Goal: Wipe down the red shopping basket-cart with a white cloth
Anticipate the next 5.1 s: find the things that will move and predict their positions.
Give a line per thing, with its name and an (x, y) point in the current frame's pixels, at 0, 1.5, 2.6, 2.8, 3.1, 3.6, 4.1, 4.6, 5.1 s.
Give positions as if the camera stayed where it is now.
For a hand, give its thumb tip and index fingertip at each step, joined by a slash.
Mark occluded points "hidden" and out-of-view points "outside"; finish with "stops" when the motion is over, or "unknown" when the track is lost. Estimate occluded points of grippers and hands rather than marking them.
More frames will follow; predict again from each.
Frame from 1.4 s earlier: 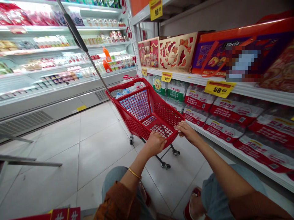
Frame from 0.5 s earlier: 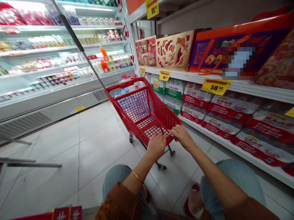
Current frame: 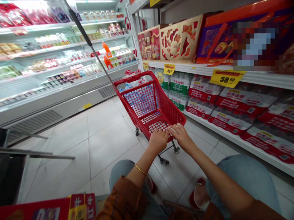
red shopping basket-cart: (150, 110) (151, 110) (150, 110) (150, 109) (150, 109) (151, 108) (156, 105) (163, 105) (166, 106)
white cloth: (170, 131) (172, 130) (172, 132) (176, 130) (180, 125) (179, 126) (180, 125) (181, 126) (180, 129)
left hand: (168, 136)/(168, 131) (167, 135)/(168, 132) (168, 136)/(168, 131) (168, 135)/(167, 133) (168, 135)/(167, 134) (167, 134)/(168, 131) (168, 133)/(172, 127) (171, 131)/(175, 125) (172, 132)/(178, 125)
right hand: (173, 133)/(167, 128) (174, 133)/(168, 127) (175, 133)/(168, 129) (177, 131)/(170, 126) (180, 127)/(174, 123) (180, 128)/(175, 121) (179, 128)/(177, 120) (181, 130)/(181, 122) (173, 134)/(182, 128)

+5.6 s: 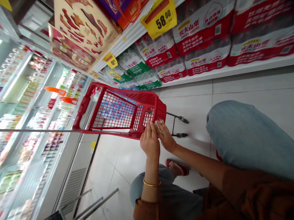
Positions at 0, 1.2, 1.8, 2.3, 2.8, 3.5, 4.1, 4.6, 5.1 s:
white cloth: (158, 125) (157, 122) (159, 125) (164, 128) (156, 118) (159, 121) (161, 124) (161, 124) (159, 115)
left hand: (153, 131)/(152, 119) (156, 130)/(152, 121) (155, 131)/(152, 121) (155, 132)/(152, 122) (155, 131)/(152, 123) (152, 133)/(151, 123) (150, 135)/(150, 125) (152, 133)/(148, 127) (152, 124)/(151, 114)
right hand: (158, 133)/(155, 126) (156, 132)/(155, 123) (158, 132)/(157, 125) (163, 133)/(164, 126) (156, 128)/(155, 118) (158, 127)/(158, 119) (161, 130)/(159, 122) (163, 130)/(161, 121) (160, 120)/(156, 111)

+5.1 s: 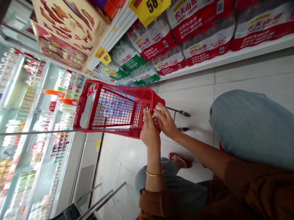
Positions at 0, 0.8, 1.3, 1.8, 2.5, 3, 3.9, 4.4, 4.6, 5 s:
white cloth: (157, 112) (157, 112) (161, 115) (164, 116) (154, 114) (161, 116) (156, 107) (157, 113) (157, 114) (162, 115)
left hand: (150, 121)/(148, 112) (150, 126)/(150, 115) (149, 129)/(149, 116) (147, 131)/(148, 118) (147, 130)/(148, 120) (150, 123)/(145, 122) (152, 118)/(149, 107) (149, 124)/(149, 109) stops

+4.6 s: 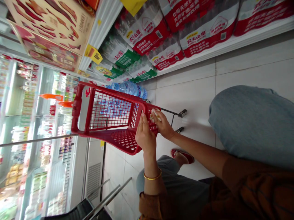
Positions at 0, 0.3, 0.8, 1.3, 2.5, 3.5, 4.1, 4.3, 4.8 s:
white cloth: (153, 115) (158, 116) (151, 118) (151, 116) (146, 120) (152, 122) (155, 123) (144, 122) (147, 124)
left hand: (145, 127)/(144, 113) (144, 128)/(143, 114) (144, 126)/(142, 116) (144, 128)/(143, 117) (143, 135)/(140, 128) (143, 128)/(139, 122) (142, 131)/(138, 126) (142, 133)/(138, 127) (142, 137)/(138, 131)
right hand: (154, 121)/(150, 112) (158, 117)/(155, 112) (153, 123)/(149, 114) (151, 122)/(146, 113) (149, 125)/(142, 115) (154, 126)/(149, 119) (159, 127)/(151, 119) (150, 127)/(142, 119) (152, 129)/(143, 122)

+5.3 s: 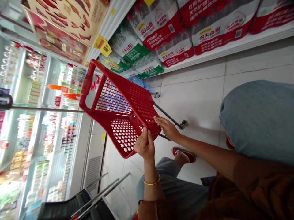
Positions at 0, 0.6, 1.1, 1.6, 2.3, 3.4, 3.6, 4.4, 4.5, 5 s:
red shopping basket-cart: (123, 109) (120, 112) (117, 113) (119, 112) (124, 108) (128, 105) stops
white cloth: (157, 120) (158, 125) (143, 124) (149, 127) (152, 131) (155, 132) (156, 131) (149, 128) (150, 128) (156, 128)
left hand: (149, 133)/(146, 127) (147, 136)/(142, 133) (148, 132)/(140, 125) (147, 139)/(141, 130) (149, 137)/(149, 124) (150, 135)/(153, 133) (150, 135)/(152, 134) (151, 135)/(155, 137) (151, 135)/(154, 139) (152, 137)/(154, 141)
right hand: (160, 124)/(153, 118) (162, 128)/(153, 122) (147, 130)/(139, 122) (155, 131)/(146, 124) (156, 134)/(148, 128) (160, 137)/(152, 131) (162, 136)/(154, 129) (152, 134)/(146, 126) (154, 133)/(148, 126) (158, 133)/(153, 127)

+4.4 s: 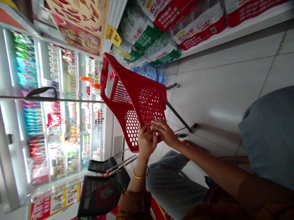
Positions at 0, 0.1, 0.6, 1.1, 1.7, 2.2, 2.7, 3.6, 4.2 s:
white cloth: (155, 125) (156, 125) (163, 125) (153, 122) (157, 122) (164, 123) (158, 128) (158, 126) (156, 130)
left hand: (155, 133)/(159, 135) (155, 133)/(158, 136) (156, 135)/(158, 139) (157, 138)/(160, 140) (159, 142)/(162, 144) (159, 143)/(162, 144) (159, 145)/(163, 146) (159, 147)/(163, 147) (160, 152)/(161, 143)
right hand: (158, 130)/(152, 123) (161, 130)/(154, 123) (165, 129)/(159, 123) (158, 127)/(151, 120) (161, 128)/(155, 122) (167, 126)/(160, 120) (160, 130)/(153, 124) (159, 130)/(154, 124) (158, 133)/(152, 128)

